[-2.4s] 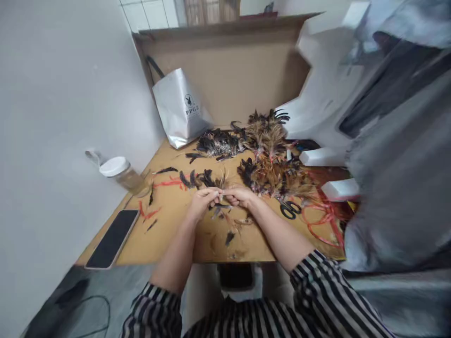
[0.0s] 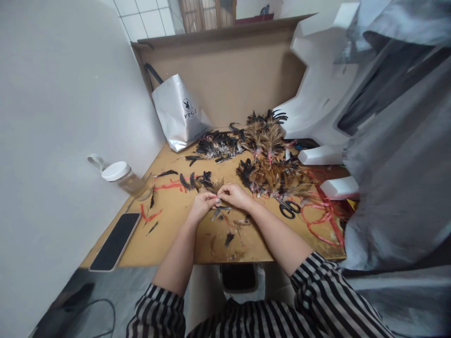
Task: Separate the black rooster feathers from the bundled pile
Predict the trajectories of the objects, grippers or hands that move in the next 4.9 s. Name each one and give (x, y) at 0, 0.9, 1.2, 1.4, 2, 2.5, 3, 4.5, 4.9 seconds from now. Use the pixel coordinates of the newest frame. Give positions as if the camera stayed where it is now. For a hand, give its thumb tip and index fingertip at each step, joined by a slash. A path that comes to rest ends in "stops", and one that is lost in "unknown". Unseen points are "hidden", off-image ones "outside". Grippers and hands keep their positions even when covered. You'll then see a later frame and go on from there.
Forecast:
left hand: (220, 199)/(218, 199) (217, 197)/(215, 197) (220, 200)/(218, 198) (221, 201)/(219, 199) (216, 201)/(219, 198) (217, 200)/(219, 200) (216, 199)/(217, 199) (216, 195)/(213, 191) (215, 194)/(213, 195)

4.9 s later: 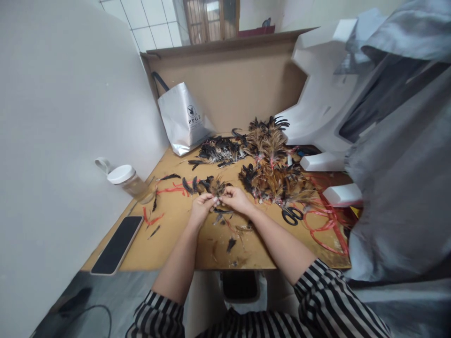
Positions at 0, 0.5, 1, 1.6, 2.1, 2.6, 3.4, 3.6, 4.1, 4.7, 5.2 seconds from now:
small bunch of brown feathers: (216, 189) (214, 187) (212, 187) (213, 187) (213, 187) (218, 187) (278, 180) (279, 181) (280, 182) hidden hidden
left hand: (217, 199)/(215, 199) (216, 198)/(213, 196) (216, 198)/(214, 198) (220, 200)/(217, 200) (220, 200)/(217, 200) (222, 203)/(220, 198) (213, 197)/(212, 194) (211, 196)/(211, 193) (210, 196)/(210, 193) (207, 195)/(207, 193) (201, 194)/(202, 192)
right hand: (220, 199)/(223, 199) (219, 196)/(222, 195) (217, 198)/(219, 196) (218, 194)/(221, 198) (218, 194)/(222, 195) (222, 188)/(227, 192) (273, 189)/(279, 185) (275, 188)/(281, 181) (283, 190)/(279, 182) (263, 191)/(259, 186) (260, 190)/(256, 187)

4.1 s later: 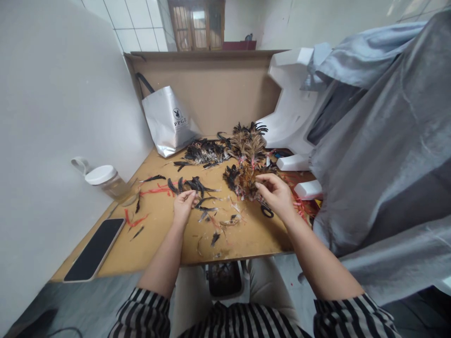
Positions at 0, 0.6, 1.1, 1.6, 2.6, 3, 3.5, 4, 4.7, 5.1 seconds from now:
small clump of black feathers: (192, 185) (192, 185) (192, 185) (192, 185) (186, 185) (192, 183) (181, 179) (181, 177) (183, 181) (182, 184)
large pile of black feathers: (206, 152) (206, 152) (206, 152) (206, 152) (206, 152) (206, 152) (206, 152) (200, 152) (194, 160) (177, 168)
left hand: (195, 194)/(195, 192) (193, 193)/(193, 191) (187, 192)/(188, 191) (179, 192)/(180, 191) (174, 192)/(169, 190) (190, 186)/(188, 184) (187, 188)/(185, 186) (187, 188)/(187, 184) (186, 188)/(185, 183) (185, 188)/(181, 182)
right hand: (259, 185)/(256, 178) (244, 188)/(242, 184) (241, 187)/(238, 185) unknown

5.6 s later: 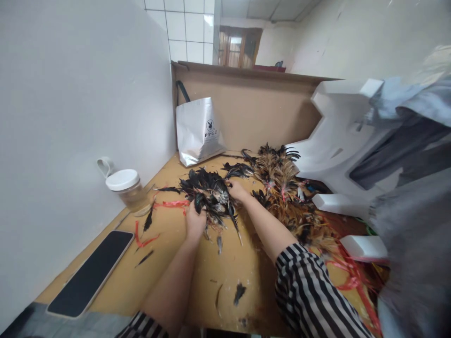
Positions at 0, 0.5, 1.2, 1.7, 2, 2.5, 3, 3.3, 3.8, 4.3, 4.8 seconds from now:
single long black feather: (233, 219) (234, 220) (239, 227) (235, 222) (238, 201) (233, 191) hidden hidden hidden hidden hidden
curved black feather tuft: hidden hidden hidden hidden hidden hidden hidden hidden (231, 184) (233, 191) (234, 193)
left hand: (205, 207)/(201, 198) (191, 201)/(196, 197) (199, 210)/(201, 206) (236, 233)/(233, 230) (225, 223)/(221, 222) (214, 220)/(211, 218) (218, 222)/(216, 220) (219, 222)/(217, 220) (187, 213)/(189, 211) (190, 213)/(191, 213) (207, 217)/(207, 216)
right hand: (229, 188)/(225, 183) (236, 222)/(238, 223) (239, 224)/(238, 229) (235, 226)/(234, 224) (248, 212)/(241, 218) (236, 194)/(235, 191) (223, 211)/(223, 214) (217, 216)/(219, 219) (237, 198)/(236, 192) (234, 213)/(232, 213) (243, 210)/(242, 209)

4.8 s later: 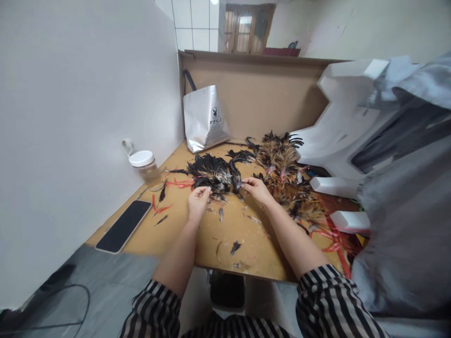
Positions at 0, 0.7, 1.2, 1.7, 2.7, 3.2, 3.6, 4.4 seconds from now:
left hand: (211, 189)/(210, 190) (238, 199)/(239, 201) (235, 195)/(233, 196) (235, 198)/(234, 196) (235, 201)/(234, 199) (236, 200)/(234, 201) (236, 197)/(236, 199) (236, 196)/(238, 199)
right hand: (242, 185)/(241, 185) (247, 197)/(238, 194) (242, 192)/(241, 190) (243, 195)/(244, 197) (240, 195)/(239, 196) (241, 196)/(243, 199) (237, 198)/(238, 201) (236, 197)/(237, 199)

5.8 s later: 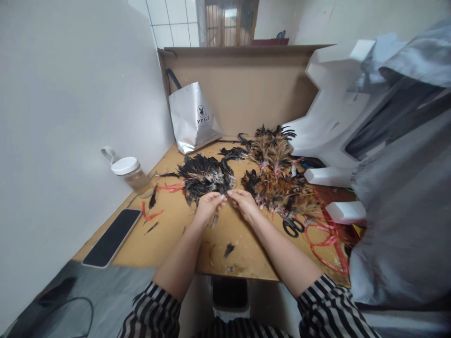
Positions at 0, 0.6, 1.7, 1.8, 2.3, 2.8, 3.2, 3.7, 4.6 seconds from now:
curved black feather tuft: (227, 174) (224, 165) hidden hidden hidden hidden hidden hidden hidden
light brown feather tuft: (201, 176) (197, 176) (221, 168) (221, 169) (225, 174) (229, 177) stops
left hand: (224, 197)/(223, 198) (189, 186)/(188, 187) (196, 186)/(195, 186) (200, 186)/(200, 186) (202, 186)/(201, 187) (202, 187)/(201, 188) (199, 186)/(198, 186) (220, 196)/(220, 194) (220, 196)/(220, 195)
right hand: (229, 193)/(229, 195) (204, 179)/(205, 177) (222, 179)/(224, 178) (223, 177)/(225, 178) (231, 177)/(231, 173) (222, 199)/(220, 199) (227, 199)/(226, 201) (226, 192)/(227, 193) (224, 194)/(225, 194)

